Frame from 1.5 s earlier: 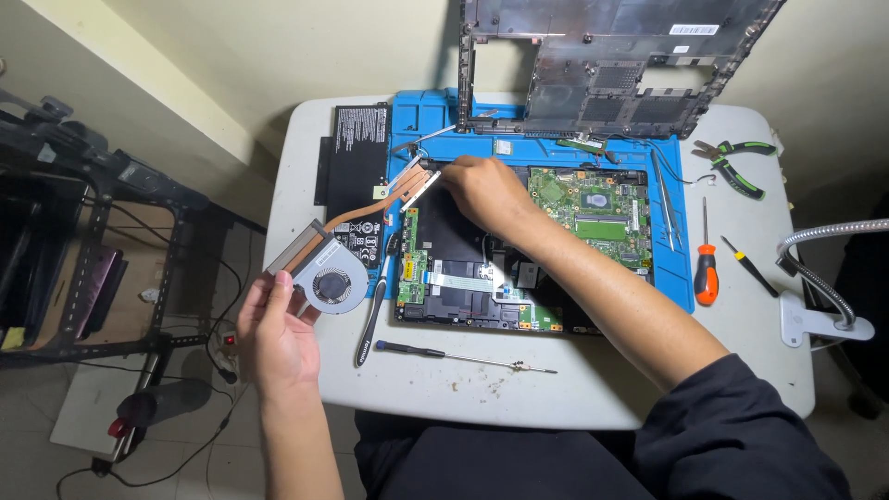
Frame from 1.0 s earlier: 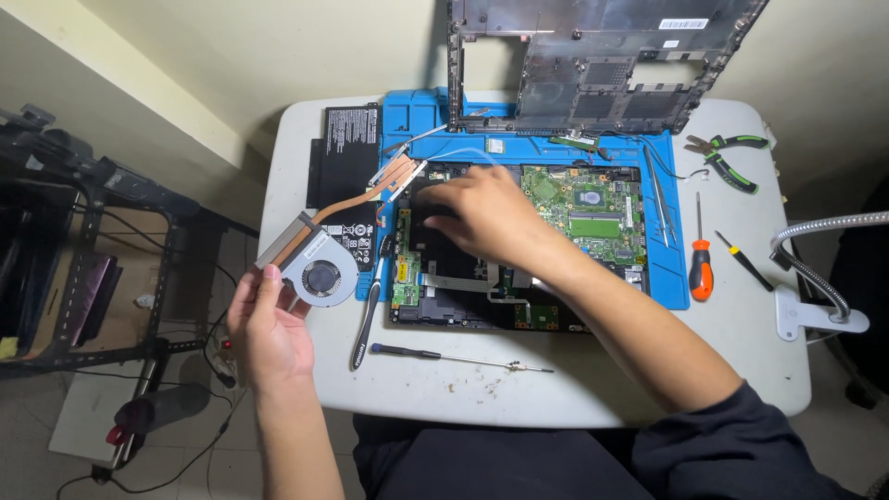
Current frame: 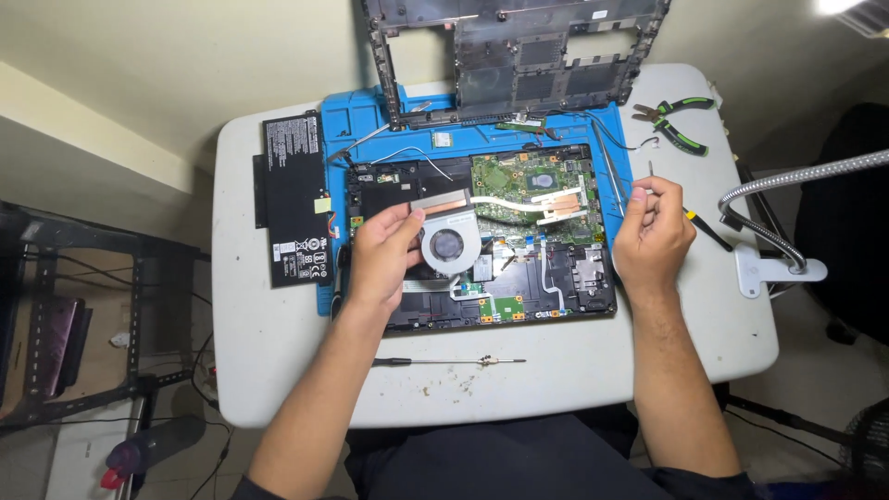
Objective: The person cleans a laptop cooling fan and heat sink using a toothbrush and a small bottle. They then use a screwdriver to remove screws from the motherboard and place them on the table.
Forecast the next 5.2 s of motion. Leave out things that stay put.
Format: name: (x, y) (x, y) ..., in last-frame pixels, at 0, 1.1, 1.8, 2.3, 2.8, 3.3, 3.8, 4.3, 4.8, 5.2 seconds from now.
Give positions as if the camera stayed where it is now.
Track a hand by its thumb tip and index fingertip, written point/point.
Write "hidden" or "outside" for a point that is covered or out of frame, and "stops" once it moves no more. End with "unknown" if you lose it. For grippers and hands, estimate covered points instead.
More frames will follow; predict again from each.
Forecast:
cooling fan with copper heat sink: (456, 232) (467, 181) (454, 186) stops
left hand: (420, 214)/(422, 208) (437, 163)/(424, 150) (429, 170)/(420, 152) (428, 172)/(419, 155) (432, 187)/(421, 158) (440, 207)/(433, 168) (456, 231)/(458, 186) stops
right hand: (647, 192)/(639, 189) (522, 162)/(504, 158) (510, 166)/(493, 165) (506, 167)/(485, 167) (505, 166)/(488, 168) (503, 169)/(488, 170) (505, 171)/(488, 172) (506, 174)/(487, 173) (501, 171)/(487, 171) (497, 172)/(488, 166)

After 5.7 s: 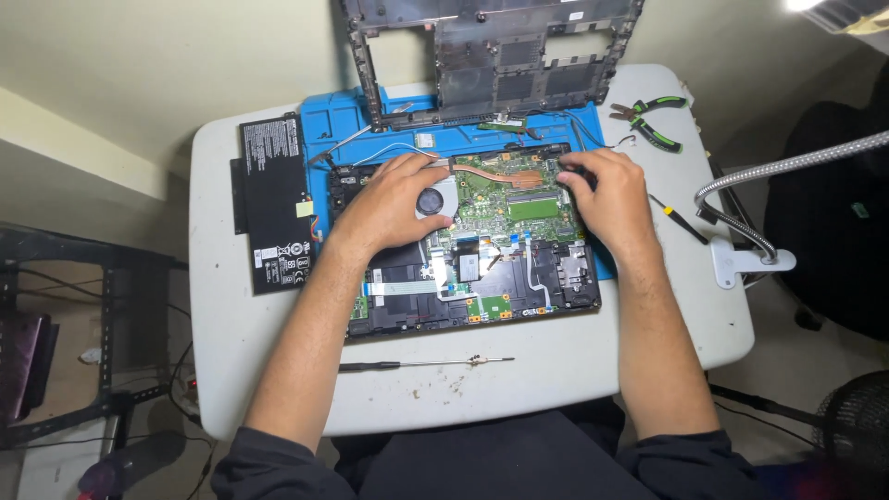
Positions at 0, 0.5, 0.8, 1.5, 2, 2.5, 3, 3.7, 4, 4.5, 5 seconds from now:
precision screwdriver with blue cap: (414, 364) (414, 364) (414, 364) (419, 369) (322, 294) (451, 121) (481, 107) (497, 111) (528, 95) (536, 82) (539, 78)
left hand: (445, 226)/(447, 177) (445, 226)/(448, 178) (443, 224)/(440, 188) (384, 376)/(383, 366) (329, 298)/(307, 281) (453, 104)/(457, 103) (490, 86)/(492, 90) (503, 91)/(502, 94) (545, 73)/(542, 86) (546, 63)/(563, 43) (547, 63)/(566, 48)
right hand: (562, 176)/(559, 161) (532, 200)/(530, 187) (531, 198)/(530, 189) (528, 194)/(528, 184) (532, 187)/(529, 178) (535, 201)/(515, 183) stops

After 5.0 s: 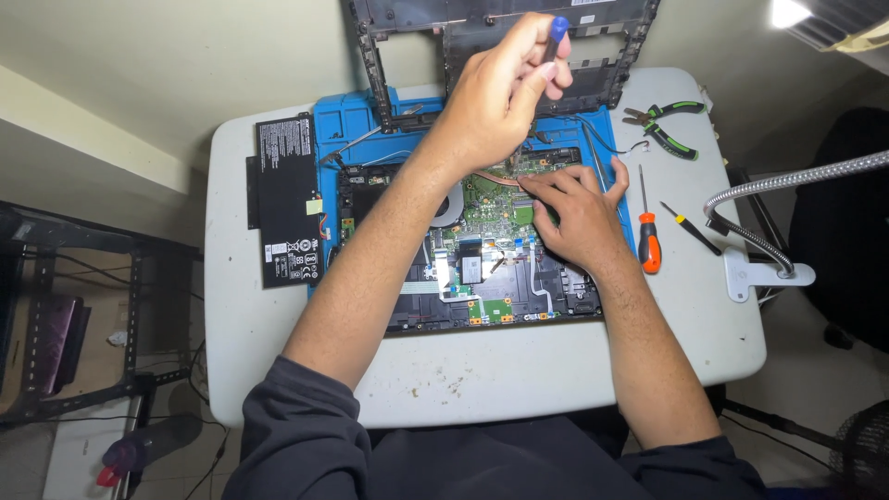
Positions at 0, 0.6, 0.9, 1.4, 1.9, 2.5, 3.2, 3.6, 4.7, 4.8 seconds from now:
precision screwdriver with blue cap: (542, 81) (537, 86) (541, 84) (546, 89) (543, 93) (541, 92) (534, 104) (536, 97) (542, 117) (544, 117)
left hand: (545, 66)/(565, 51) (575, 68)/(560, 56) (547, 65)/(574, 38) (556, 76)/(578, 56) (561, 83)/(566, 66) (569, 78)/(563, 68) (543, 84)/(546, 88) (564, 77)/(558, 70) (570, 95)/(561, 89) (573, 95)/(564, 85)
right hand: (539, 205)/(520, 185) (540, 204)/(519, 184) (540, 205)/(519, 184) (544, 207)/(519, 183) (546, 205)/(519, 182) (546, 207)/(519, 185) (531, 111)/(528, 117) (524, 108)/(520, 90) (535, 124)/(525, 109) (535, 122)/(527, 108)

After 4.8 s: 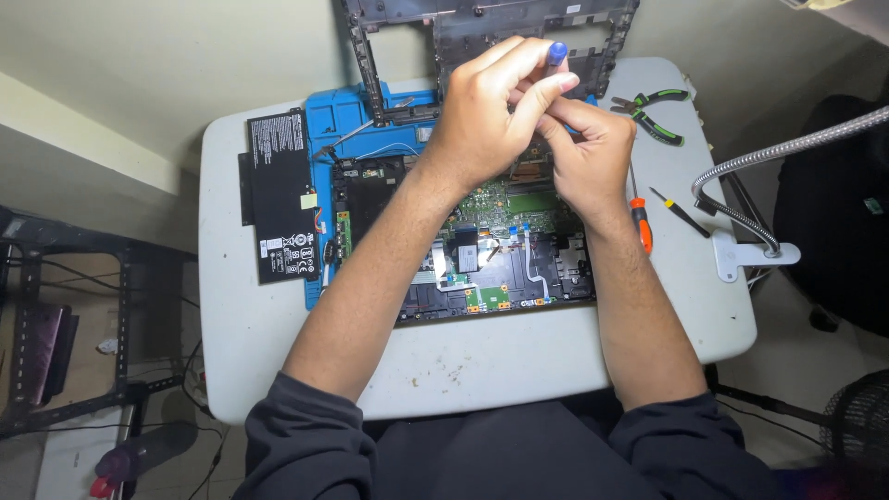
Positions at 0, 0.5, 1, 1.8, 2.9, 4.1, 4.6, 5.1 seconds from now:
precision screwdriver with blue cap: (539, 100) (539, 99) (535, 102) (543, 100) (544, 97) (538, 104) (458, 76) (496, 65)
left hand: (568, 76)/(558, 66) (566, 76)/(556, 71) (560, 79)/(556, 73) (543, 98)/(571, 56) (544, 104)/(569, 58) (555, 92)/(552, 88) (446, 43)/(451, 51) (485, 32)/(488, 43)
right hand: (530, 106)/(522, 92) (530, 105)/(519, 92) (525, 109)/(518, 93) (520, 111)/(530, 95) (519, 112)/(528, 83) (529, 115)/(537, 119) (575, 156)/(571, 143) (560, 176)/(557, 151)

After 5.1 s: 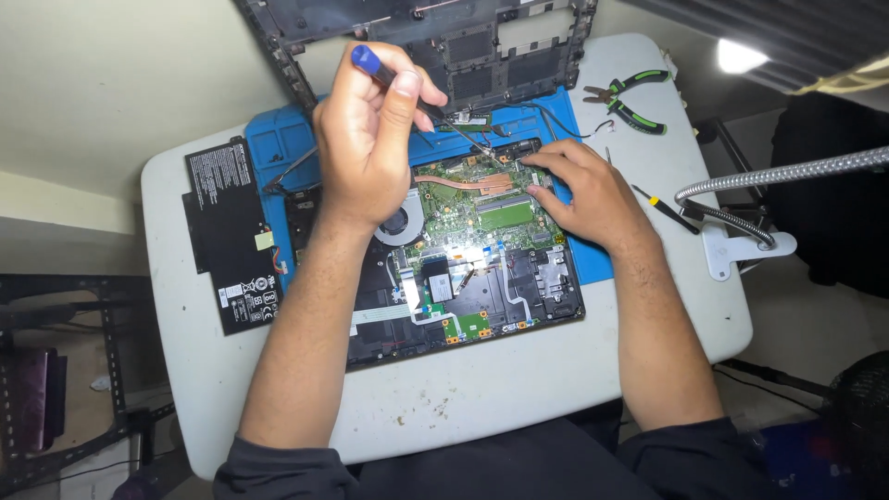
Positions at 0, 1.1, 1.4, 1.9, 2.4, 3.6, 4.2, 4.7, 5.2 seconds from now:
precision screwdriver with blue cap: (428, 108) (486, 107) (487, 108) (494, 104) (542, 91) (548, 90) (558, 95) (567, 101) (564, 104)
left hand: (407, 74)/(415, 82) (489, 79)/(492, 88) (490, 79)/(495, 89) (498, 76)/(508, 84) (546, 79)/(554, 39) (582, 71)/(580, 54) (600, 81)/(572, 73) (599, 91)/(564, 99) (581, 91)/(567, 105)
right hand: (531, 188)/(525, 160) (539, 187)/(520, 166) (540, 187)/(519, 166) (540, 188)/(520, 168) (542, 141)/(532, 111) (532, 87)/(556, 93) (531, 92)/(541, 84) (550, 98)/(546, 98) (546, 100)/(549, 118)

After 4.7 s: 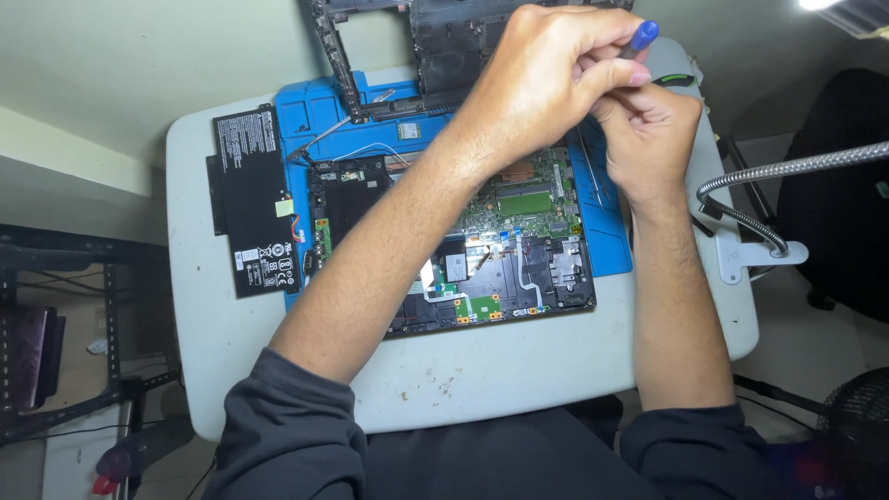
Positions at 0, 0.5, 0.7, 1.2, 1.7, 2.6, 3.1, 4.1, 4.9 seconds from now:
precision screwdriver with blue cap: (608, 82) (605, 85) (596, 88) (585, 97) (583, 103) (597, 109) stops
left hand: (646, 69)/(611, 75) (628, 68)/(614, 81) (632, 72)/(591, 79) (622, 81)/(615, 69) (617, 86)/(609, 77) (624, 91)/(630, 72) (632, 90)/(632, 76) (641, 101)/(624, 74) (630, 95)/(614, 81)
right hand: (588, 82)/(584, 82) (585, 84)/(586, 102) (582, 85)/(589, 121) (574, 105)/(559, 107) (571, 108)/(557, 106) (574, 109)/(573, 68) (571, 108)/(579, 63) (570, 112)/(579, 86) (572, 115)/(568, 110)

